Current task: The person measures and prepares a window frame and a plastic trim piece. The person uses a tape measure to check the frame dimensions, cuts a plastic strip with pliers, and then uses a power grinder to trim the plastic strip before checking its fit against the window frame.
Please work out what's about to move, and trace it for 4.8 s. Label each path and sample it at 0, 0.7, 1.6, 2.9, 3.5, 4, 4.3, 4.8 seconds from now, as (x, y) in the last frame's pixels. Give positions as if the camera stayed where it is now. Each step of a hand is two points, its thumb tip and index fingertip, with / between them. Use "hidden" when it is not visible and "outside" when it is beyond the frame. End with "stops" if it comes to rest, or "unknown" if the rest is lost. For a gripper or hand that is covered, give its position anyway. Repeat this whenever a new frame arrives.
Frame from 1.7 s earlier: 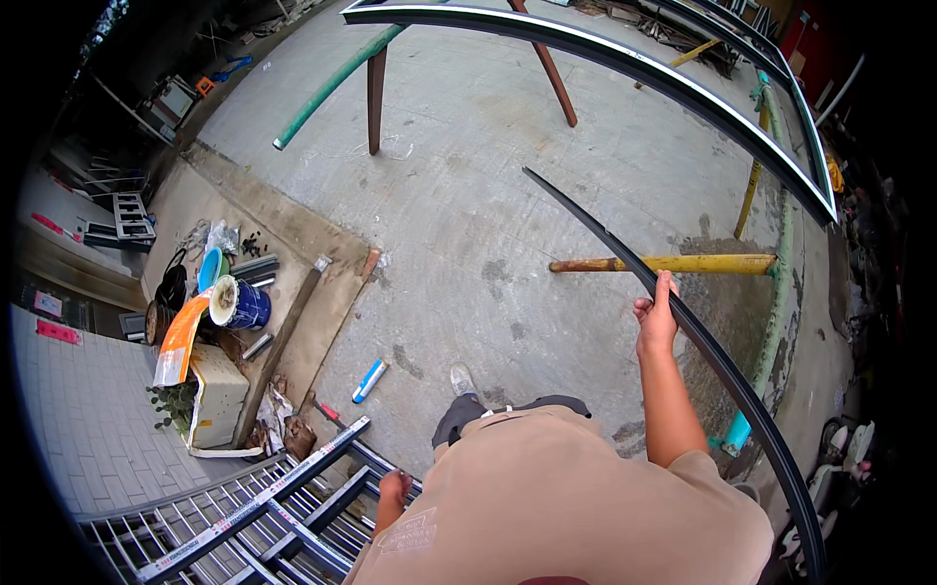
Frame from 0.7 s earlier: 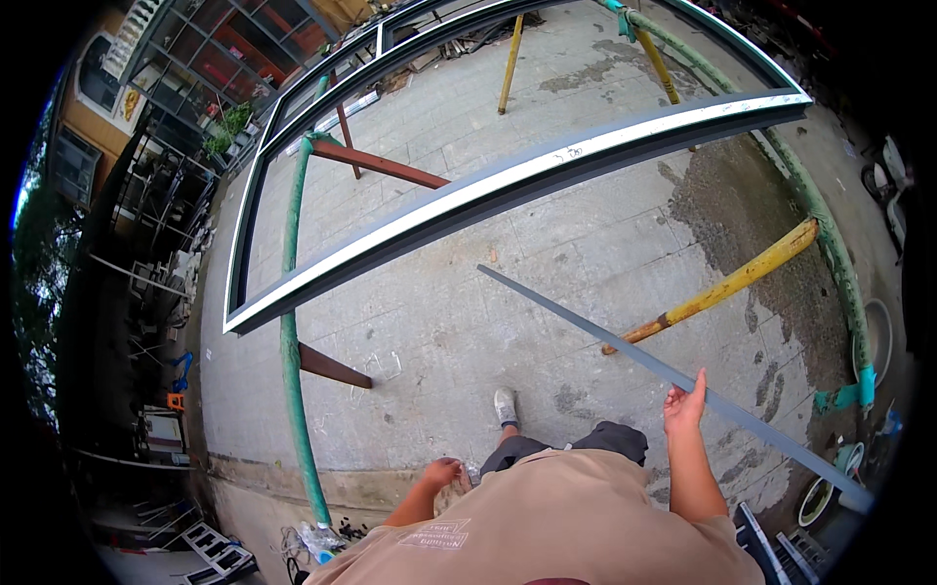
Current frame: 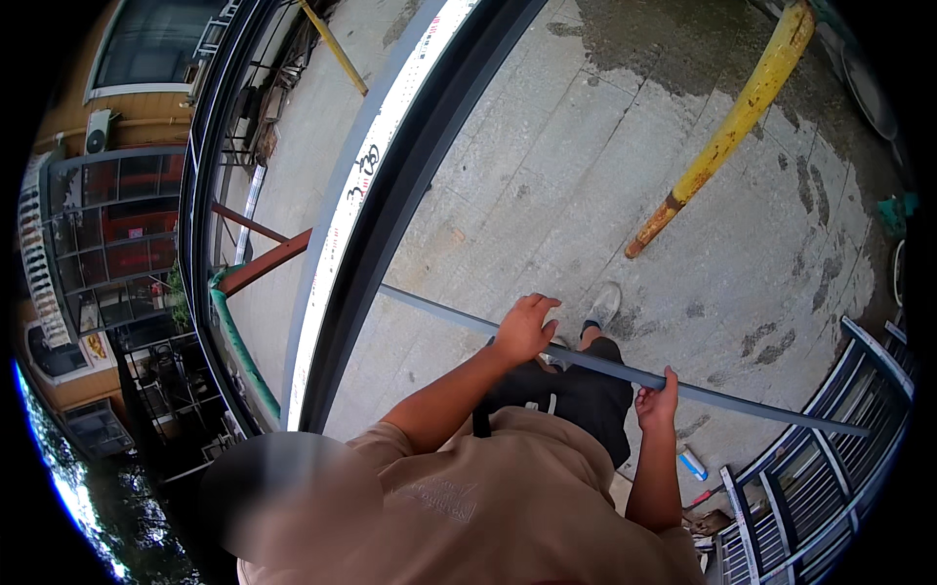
long dark gray plastic trim strip: (615, 370) (526, 319) (451, 275) (289, 210) (238, 191) (210, 112) (181, 172) (234, 167)
left hand: (554, 323)/(557, 304) (498, 283)/(485, 291) (399, 253)/(417, 247) (223, 210)/(240, 189) (143, 293)/(137, 277) (156, 296)/(147, 282) (173, 246)/(166, 227) (212, 215)/(203, 202)
right hand: (670, 365)/(653, 377) (603, 320)/(588, 329) (543, 281)/(529, 286) (442, 191)/(427, 206) (234, 156)/(233, 171) (186, 71)/(188, 97) (229, 3)/(229, 23) outside/(277, 9)

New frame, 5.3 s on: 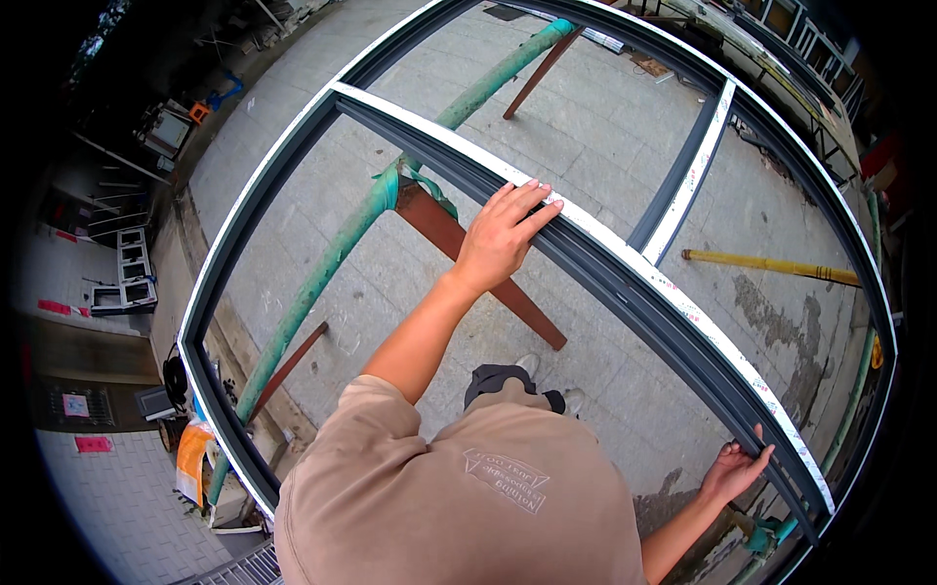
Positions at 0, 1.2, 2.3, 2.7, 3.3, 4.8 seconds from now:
long dark gray plastic trim strip: (615, 295) (635, 310) (609, 277) (698, 352) (707, 362) (749, 410)
left hand: (523, 226)/(558, 203) (505, 216)/(551, 187) (533, 225)/(558, 181) (545, 235)/(548, 183) (555, 235)/(557, 189) (532, 234)/(526, 184)
right hand: (771, 447)/(760, 424) (775, 432)/(752, 415) (782, 428)/(759, 426) (771, 416)/(751, 425) (768, 410)/(743, 412) (827, 491)/(812, 498)

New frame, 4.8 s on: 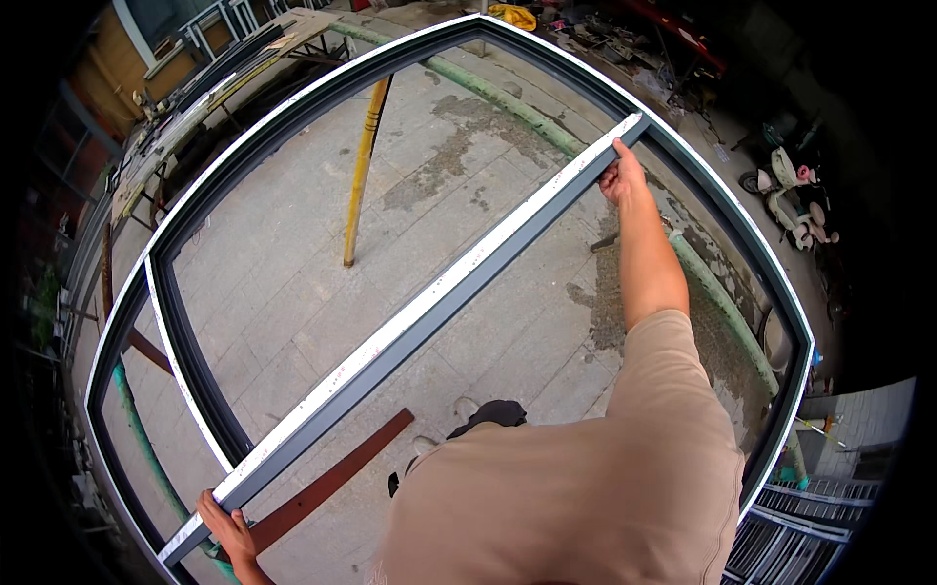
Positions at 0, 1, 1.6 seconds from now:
long dark gray plastic trim strip: (410, 342) (297, 423) (270, 425)
left hand: (236, 508)/(208, 490) (247, 490)/(214, 473) (245, 492)/(205, 479)
right hand: (615, 136)/(617, 161) (591, 154)/(583, 167) (471, 241)/(474, 248)

